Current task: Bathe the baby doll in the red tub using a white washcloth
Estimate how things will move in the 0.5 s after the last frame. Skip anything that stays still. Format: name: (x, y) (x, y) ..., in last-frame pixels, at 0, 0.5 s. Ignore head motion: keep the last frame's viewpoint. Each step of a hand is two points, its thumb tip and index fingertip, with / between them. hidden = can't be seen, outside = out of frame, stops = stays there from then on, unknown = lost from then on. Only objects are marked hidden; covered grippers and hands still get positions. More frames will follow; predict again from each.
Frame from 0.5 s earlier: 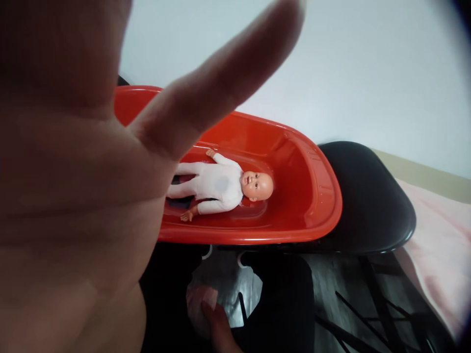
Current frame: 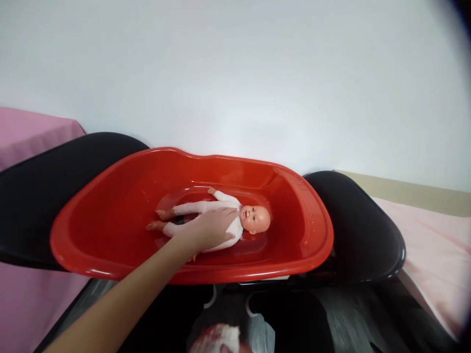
left hand: (229, 216)/(230, 200) (215, 242)/(228, 225)

